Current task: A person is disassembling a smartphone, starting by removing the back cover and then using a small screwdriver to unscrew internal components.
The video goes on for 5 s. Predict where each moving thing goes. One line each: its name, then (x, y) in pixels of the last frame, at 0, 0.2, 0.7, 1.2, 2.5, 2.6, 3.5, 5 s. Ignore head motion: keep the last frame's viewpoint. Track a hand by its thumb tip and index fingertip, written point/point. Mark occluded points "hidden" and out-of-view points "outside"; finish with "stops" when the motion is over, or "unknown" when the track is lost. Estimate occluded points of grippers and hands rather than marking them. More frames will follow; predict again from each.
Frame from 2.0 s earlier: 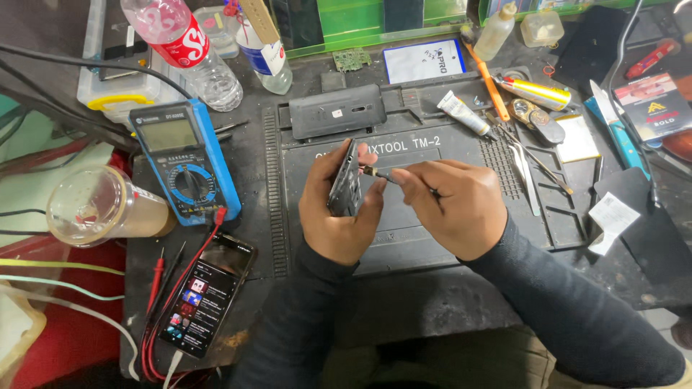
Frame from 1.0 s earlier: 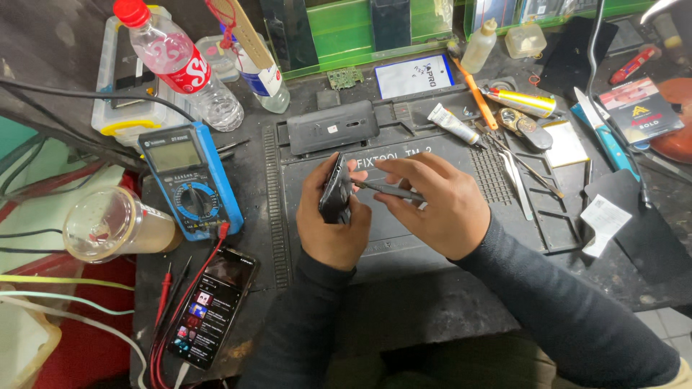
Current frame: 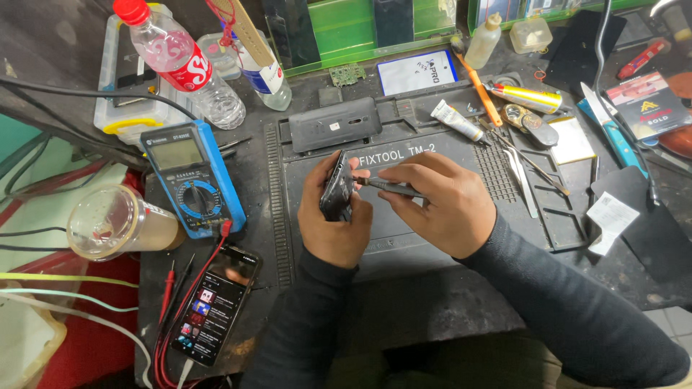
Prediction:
black smartphone without back cover: (337, 188) (337, 188) (327, 183) (333, 189) (341, 196) (341, 197) (348, 189) (321, 196)
dark-handled precision tool: (394, 188) (395, 188) (397, 183) (395, 188) (385, 184) (385, 185) (396, 187) (416, 229)
left hand: (349, 197)/(333, 154) (351, 196)/(335, 154) (348, 190)/(323, 151) (354, 189)/(321, 152) (358, 188)/(316, 146) (358, 189)/(313, 145) (368, 190)/(328, 146) (331, 182)/(290, 139)
right hand: (388, 185)/(378, 171) (386, 186)/(380, 178) (393, 181)/(389, 177) (386, 185)/(382, 180) (377, 182)/(371, 173) (374, 182)/(370, 175) (376, 180)/(370, 173) (497, 176)/(530, 178)

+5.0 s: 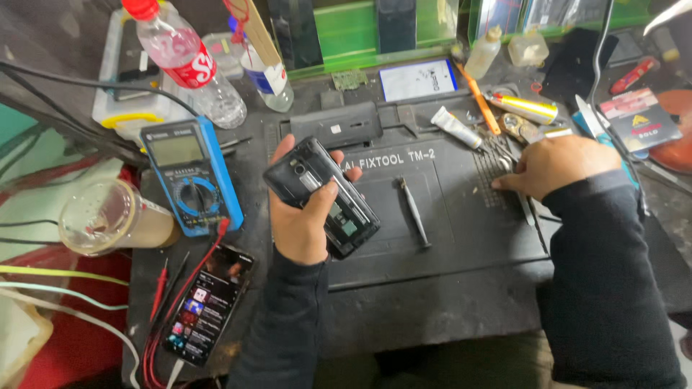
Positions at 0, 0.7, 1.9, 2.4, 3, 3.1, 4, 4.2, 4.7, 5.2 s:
black smartphone without back cover: (322, 197) (343, 202) stops
curved silver tweezers: (522, 197) (399, 193) (386, 183) stops
left hand: (333, 183)/(293, 139) (354, 189)/(325, 147) (365, 193)/(341, 151) (361, 191)/(334, 151) (363, 193)/(339, 151) (362, 193)/(340, 152) (361, 197)/(347, 154) (370, 189)/(342, 151) stops
right hand: (494, 183)/(525, 186) (396, 196)/(377, 183) (401, 187)/(393, 185) (391, 188)/(387, 187) (394, 186)/(391, 186) (395, 186)/(390, 186) (387, 186)/(388, 191) (383, 191)/(388, 192) (389, 183)/(394, 186) (388, 187)/(392, 195)

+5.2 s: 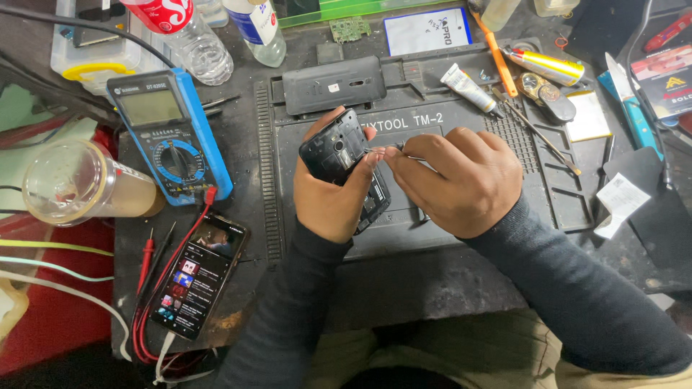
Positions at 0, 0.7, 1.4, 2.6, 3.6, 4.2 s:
black smartphone without back cover: (345, 166) (345, 168) (323, 159) (329, 155) (328, 156) (340, 156)
dark-handled precision tool: (421, 213) (421, 213) (406, 157) (413, 162) (412, 163) (421, 160)
curved silver tweezers: (389, 151) (401, 146) hidden (498, 157) stops
left hand: (378, 154)/(342, 116) (379, 159)/(342, 114) (344, 155)/(311, 106) (379, 165)/(327, 113) (378, 165)/(329, 115) (358, 153)/(346, 114)
right hand: (393, 152)/(396, 161) (400, 147)/(406, 144) (411, 169)/(431, 166) (397, 163)/(403, 162) (396, 164)/(402, 162) (396, 156)/(395, 155)

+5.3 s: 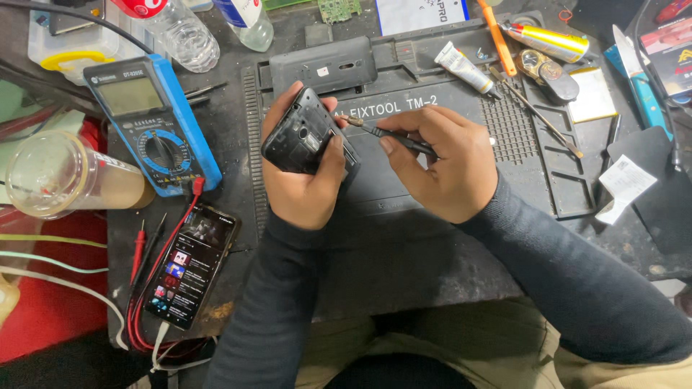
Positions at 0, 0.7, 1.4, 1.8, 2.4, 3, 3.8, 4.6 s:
black smartphone without back cover: (310, 138) (327, 147) (331, 144) (327, 147) (327, 145) (330, 136) (313, 138) (314, 136)
dark-handled precision tool: (391, 136) (385, 131) (392, 129) (431, 107) (520, 85) outside outside hidden
left hand: (338, 137)/(302, 90) (345, 138)/(300, 84) (346, 137)/(305, 83) (345, 137)/(293, 86) (343, 136)/(296, 88) (347, 118)/(311, 81) (325, 122)/(291, 85) (326, 122)/(295, 85)
right hand: (386, 139)/(381, 125) (379, 130)/(375, 124) (386, 128)/(378, 118) (444, 100)/(421, 90) (539, 49)/(497, 59) outside outside unknown

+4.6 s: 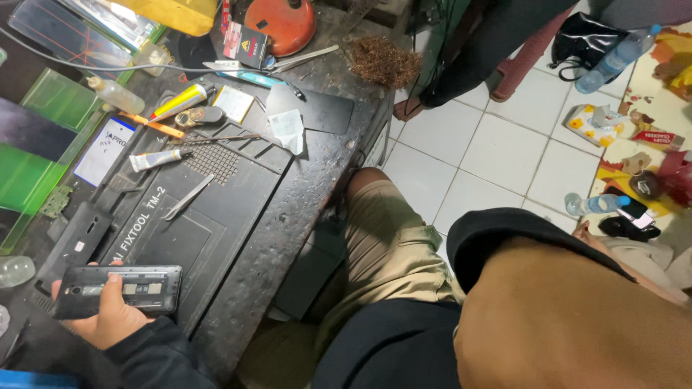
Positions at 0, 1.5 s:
right hand: (602, 220)/(514, 257) (240, 121)/(242, 120)

